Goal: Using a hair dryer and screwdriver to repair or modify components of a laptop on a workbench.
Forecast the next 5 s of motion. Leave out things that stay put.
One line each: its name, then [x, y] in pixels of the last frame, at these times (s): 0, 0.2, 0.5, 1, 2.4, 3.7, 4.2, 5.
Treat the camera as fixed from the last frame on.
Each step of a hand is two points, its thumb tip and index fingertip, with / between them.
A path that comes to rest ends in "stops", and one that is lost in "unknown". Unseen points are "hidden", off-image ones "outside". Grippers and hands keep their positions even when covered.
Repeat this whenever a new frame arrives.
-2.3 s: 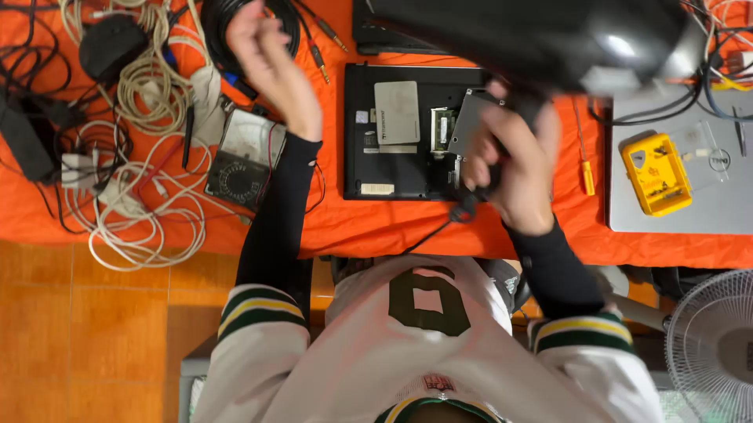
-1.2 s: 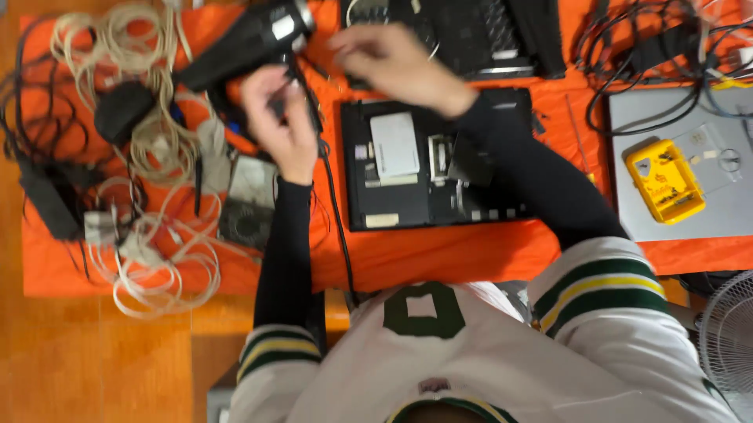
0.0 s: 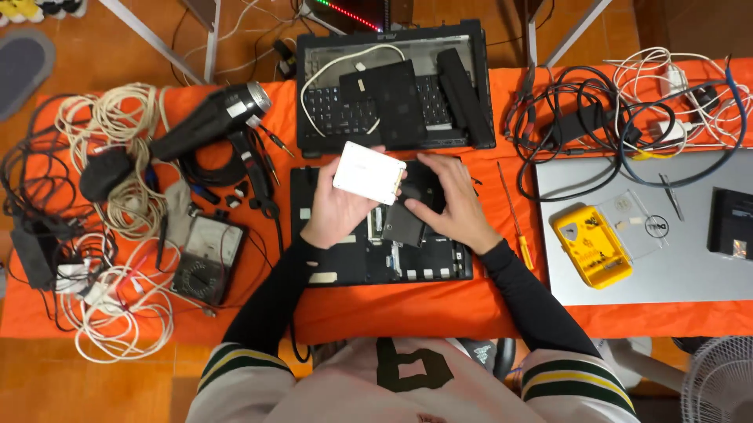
silver SSD with white label: [369, 173] [364, 171] [353, 172] [345, 174] [356, 163] [362, 154] [378, 172] [381, 176]
black metal drive caddy: [405, 223] [405, 223] [405, 223] [405, 223] [405, 223] [436, 173] [433, 185] [423, 185]
left hand: [337, 155]/[385, 148] [333, 153]/[382, 145] [328, 152]/[377, 146] [323, 153]/[373, 148] [317, 159]/[359, 144] [366, 188]/[361, 153] [381, 204]/[373, 164] [385, 207]/[372, 169]
right hand: [409, 202]/[423, 155] [408, 205]/[416, 161] [412, 206]/[415, 168] [416, 205]/[418, 170] [466, 175]/[454, 156] [454, 184]/[491, 144] [452, 176]/[440, 168] [433, 192]/[433, 170]

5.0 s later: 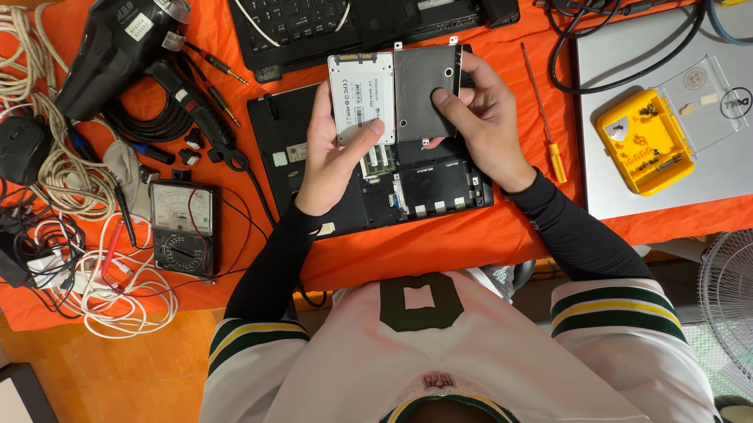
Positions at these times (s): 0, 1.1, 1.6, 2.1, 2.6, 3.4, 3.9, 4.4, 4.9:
silver SSD with white label: [361, 98] [356, 107] [331, 94] [232, 38] [384, 107] [405, 111] [401, 109] [395, 135] [404, 99]
black metal drive caddy: [426, 94] [421, 105] [389, 89] [281, 21] [247, 20] stops
left hand: [377, 125]/[353, 71] [388, 131]/[362, 88] [367, 118]/[342, 78] [257, 44]/[222, 18] [358, 117]/[384, 83] [380, 134]/[385, 115] [390, 141]/[383, 104] [399, 153]/[386, 94] [371, 113]/[376, 86]
right hand: [440, 94]/[438, 59] [431, 111]/[439, 79] [430, 120]/[432, 70] [443, 101]/[436, 66] [417, 131]/[406, 128] [434, 124]/[423, 108] [408, 170]/[427, 81] [418, 177]/[401, 112] [443, 115]/[428, 118]

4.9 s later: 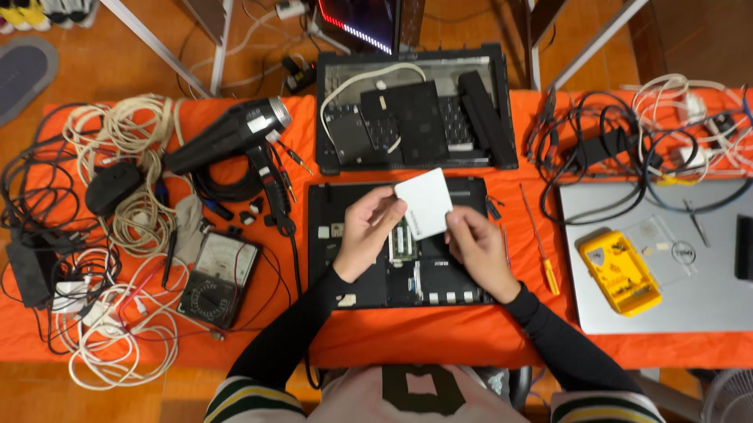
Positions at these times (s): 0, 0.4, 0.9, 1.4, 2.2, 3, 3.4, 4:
silver SSD with white label: [425, 203] [425, 227] [420, 218] [414, 211] [414, 202] [416, 205] stops
left hand: [403, 205]/[408, 191] [426, 257]/[430, 202] [424, 244]/[417, 198] [415, 235]/[410, 191] [415, 228]/[410, 178] [419, 232]/[411, 182] [419, 231]/[412, 178] [417, 237]/[412, 184]
right hand: [451, 219]/[438, 222] [452, 228]/[443, 204] [431, 250]/[432, 202] [425, 251]/[430, 199] [421, 245]/[431, 192] [424, 246]/[430, 192] [427, 248]/[434, 191] [421, 252]/[429, 196]

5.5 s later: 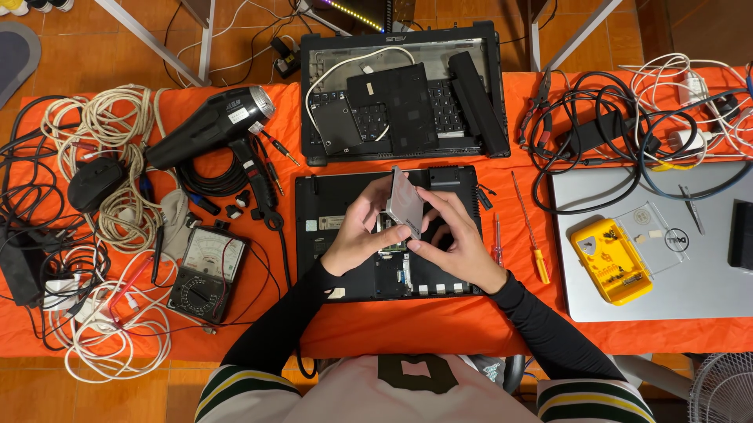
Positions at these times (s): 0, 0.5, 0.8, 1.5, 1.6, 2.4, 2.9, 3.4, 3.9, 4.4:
silver SSD with white label: [405, 202] [405, 202] [405, 202] [406, 201] [405, 201] [403, 204] [398, 199] [411, 207] [409, 222] [410, 223]
left hand: [406, 232]/[402, 177] [406, 233]/[402, 177] [407, 233]/[403, 177] [406, 233]/[403, 178] [407, 232]/[404, 177] [406, 233]/[401, 179] [392, 208]/[384, 198] [393, 215]/[396, 210] [397, 250]/[417, 193] [401, 252]/[415, 194]
right hand: [410, 248]/[416, 191] [410, 248]/[416, 191] [410, 247]/[416, 191] [408, 247]/[414, 190] [408, 247]/[415, 190] [408, 249]/[414, 193] [428, 226]/[416, 205] [442, 213]/[428, 216] [434, 217]/[431, 230] [435, 218]/[431, 229]

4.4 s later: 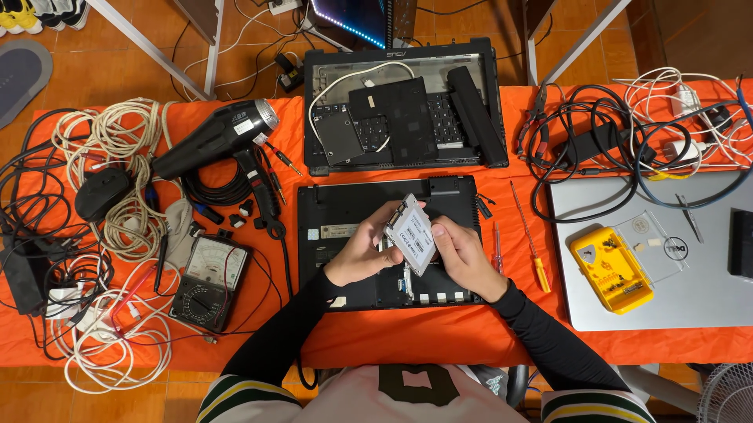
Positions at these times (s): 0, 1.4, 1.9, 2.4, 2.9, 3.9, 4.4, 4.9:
silver SSD with white label: [412, 234] [401, 219] [406, 223] [406, 222] [407, 218] [407, 213] [404, 206] [416, 151]
left hand: [403, 261]/[416, 205] [400, 256]/[403, 190] [406, 263]/[407, 197] [405, 260]/[408, 196] [411, 251]/[406, 190] [410, 244]/[400, 184] [402, 228]/[400, 181] [348, 169]/[357, 151]
right hand: [436, 229]/[432, 240] [409, 264]/[414, 207] [410, 268]/[416, 204] [406, 268]/[415, 202] [413, 259]/[419, 202] [416, 246]/[427, 193] [416, 248]/[421, 197] [423, 180]/[447, 152]

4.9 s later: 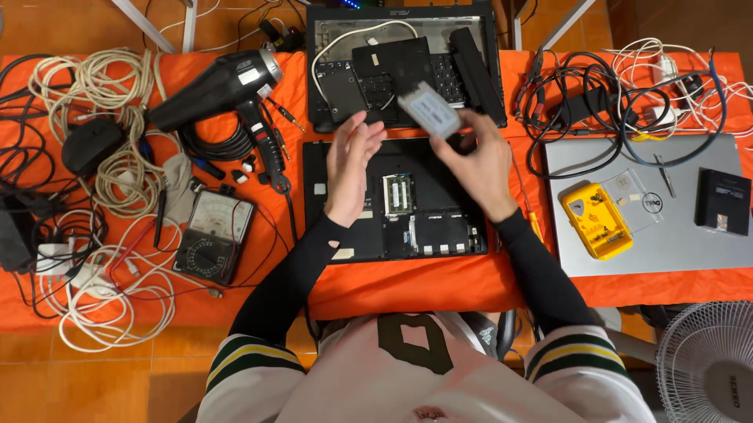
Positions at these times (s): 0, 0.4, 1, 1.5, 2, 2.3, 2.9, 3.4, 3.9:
silver SSD with white label: [429, 112] [393, 71] [391, 96] stops
left hand: [362, 129]/[367, 113] [356, 120]/[366, 114] [323, 109]/[349, 110] [332, 106]/[354, 112] [364, 126]/[368, 125] [364, 129]/[369, 126] [382, 146]/[382, 142] [377, 141]/[378, 136] [374, 143]/[376, 140]
right hand: [434, 141]/[457, 114] [386, 90]/[424, 61] [496, 118]/[483, 151] [471, 120]/[461, 148] [471, 119]/[469, 127] [466, 134]/[466, 130] [460, 137]/[463, 135] stops

